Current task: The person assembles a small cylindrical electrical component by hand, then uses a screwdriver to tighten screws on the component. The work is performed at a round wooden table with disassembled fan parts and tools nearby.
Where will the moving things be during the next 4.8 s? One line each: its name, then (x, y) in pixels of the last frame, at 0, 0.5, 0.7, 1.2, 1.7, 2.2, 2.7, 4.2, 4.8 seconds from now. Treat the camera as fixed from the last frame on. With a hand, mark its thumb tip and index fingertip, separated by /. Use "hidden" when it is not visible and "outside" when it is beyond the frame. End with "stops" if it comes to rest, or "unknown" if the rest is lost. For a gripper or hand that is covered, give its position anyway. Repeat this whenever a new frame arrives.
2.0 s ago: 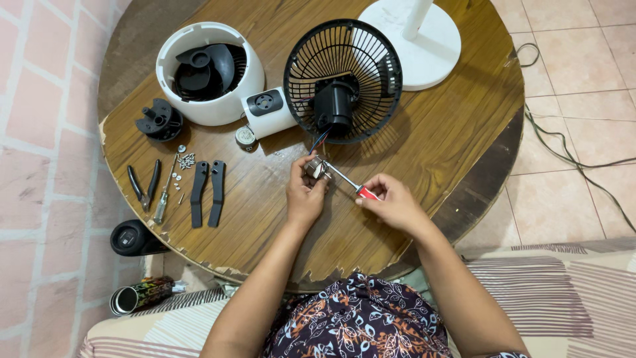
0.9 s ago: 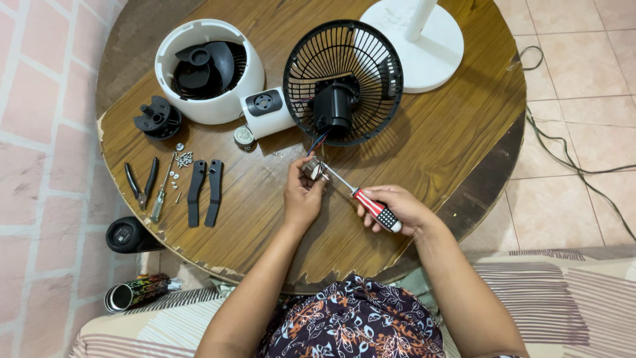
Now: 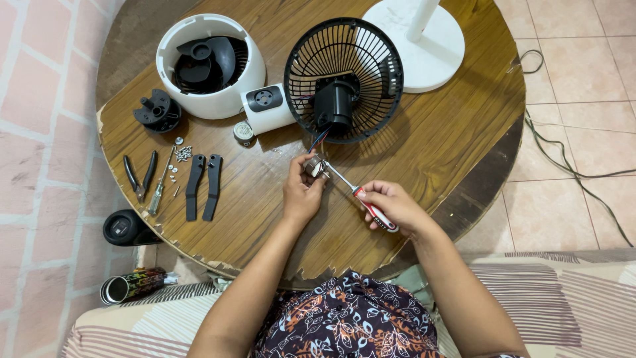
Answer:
right hand: (362, 194)/(360, 196) (356, 203)/(369, 184) (357, 204)/(366, 194) (352, 197)/(349, 195) (354, 201)/(356, 191) (352, 208)/(365, 186) (364, 189)/(350, 197) (357, 197)/(363, 189) (359, 200)/(370, 177)

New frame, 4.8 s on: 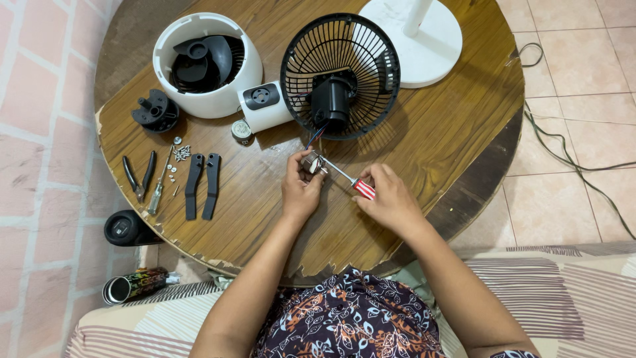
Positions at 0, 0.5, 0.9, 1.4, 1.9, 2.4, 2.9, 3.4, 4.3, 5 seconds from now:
right hand: (356, 199)/(367, 176) (361, 184)/(355, 192) (354, 198)/(367, 173) (357, 185)/(353, 193) (356, 195)/(361, 187) (349, 199)/(360, 178) (357, 186)/(355, 192) (357, 198)/(368, 183) (358, 190)/(363, 191) (354, 189)/(356, 196)

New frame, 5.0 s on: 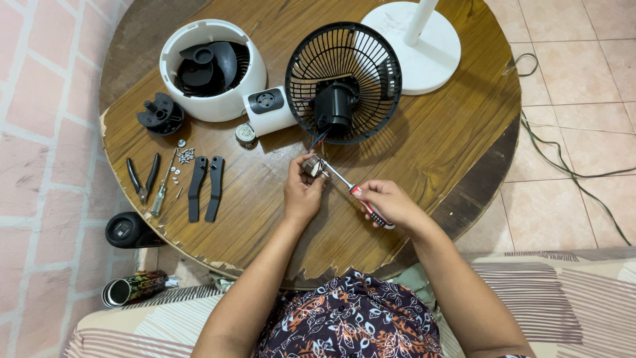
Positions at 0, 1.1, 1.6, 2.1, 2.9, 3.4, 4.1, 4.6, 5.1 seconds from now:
right hand: (355, 191)/(357, 198) (360, 187)/(353, 195) (355, 197)/(356, 190) (352, 202)/(355, 186) (349, 206)/(356, 190) (362, 188)/(351, 193) (365, 187)/(356, 193) (359, 198)/(368, 182) (361, 185)/(355, 190)

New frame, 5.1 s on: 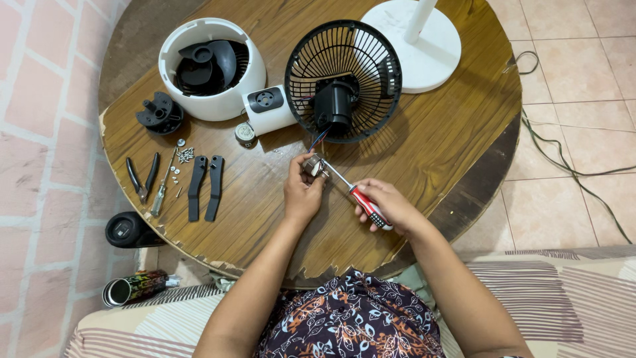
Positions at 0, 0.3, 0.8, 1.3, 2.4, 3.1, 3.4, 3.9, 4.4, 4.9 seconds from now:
red, white and black handled screwdriver: (360, 197) (362, 191) (359, 193) (360, 195) (360, 194) (360, 197) (361, 193) (361, 193) (356, 198) (344, 202)
right hand: (361, 185)/(355, 190) (356, 198)/(366, 188) (352, 197)/(355, 194) (361, 187)/(355, 194) (351, 206)/(355, 187) (361, 191)/(353, 195) (356, 201)/(363, 180) (361, 193)/(353, 193) (356, 205)/(356, 197) (341, 207)/(339, 183)

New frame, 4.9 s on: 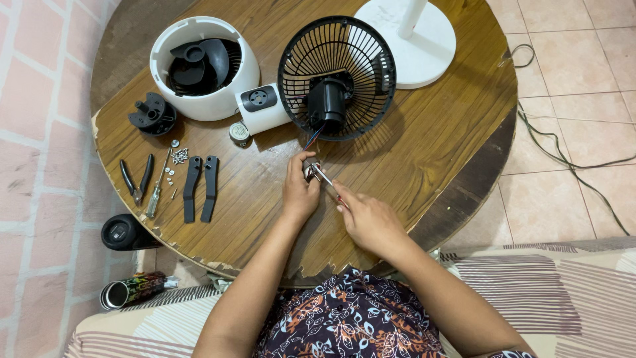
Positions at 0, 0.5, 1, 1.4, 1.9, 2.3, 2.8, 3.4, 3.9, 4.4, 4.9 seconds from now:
red, white and black handled screwdriver: (341, 200) (339, 200) (338, 204) (346, 203) (383, 177) (367, 170) stops
left hand: (320, 171)/(311, 154) (314, 170)/(306, 155) (311, 172)/(305, 154) (320, 167)/(307, 149) (325, 173)/(312, 157) (326, 176)/(318, 150) (319, 186)/(289, 151) (236, 210)/(217, 197) (164, 216)/(157, 211) (163, 206)/(158, 205) (153, 205)/(150, 206)
right hand: (338, 205)/(335, 182) (333, 207)/(326, 185) (335, 203)/(323, 187) (344, 209)/(334, 189) (382, 188)/(383, 163) (367, 180)/(369, 155) (360, 181)/(371, 147) (260, 199)/(251, 182) (220, 201)/(209, 188) stops

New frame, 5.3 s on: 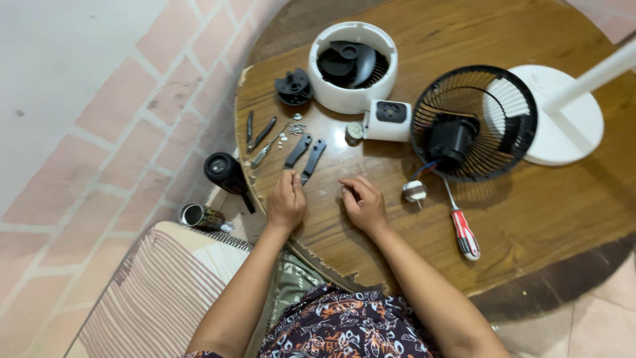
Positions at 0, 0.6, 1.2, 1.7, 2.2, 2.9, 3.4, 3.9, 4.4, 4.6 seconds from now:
small cylindrical metal motor with wires: (413, 191) (413, 191) (413, 191) (413, 191) (416, 193) (414, 196) (413, 198) (415, 203) stops
long thin metal screw: (318, 175) (397, 202) (404, 211) (407, 211) (415, 209) (425, 208) (420, 205) stops
left hand: (297, 176)/(296, 176) (402, 201)/(401, 201) (410, 211)/(412, 212) (398, 199)/(401, 205) (415, 197)/(408, 178) (417, 207)/(410, 185) (417, 209)/(418, 184) (415, 211)/(419, 190) stops
right hand: (346, 189)/(342, 180) (439, 214)/(443, 207) (415, 222)/(422, 212) (420, 221)/(424, 215) (426, 217)/(432, 212) (436, 214)/(441, 212) (432, 214)/(439, 211) (426, 215)/(432, 210) stops

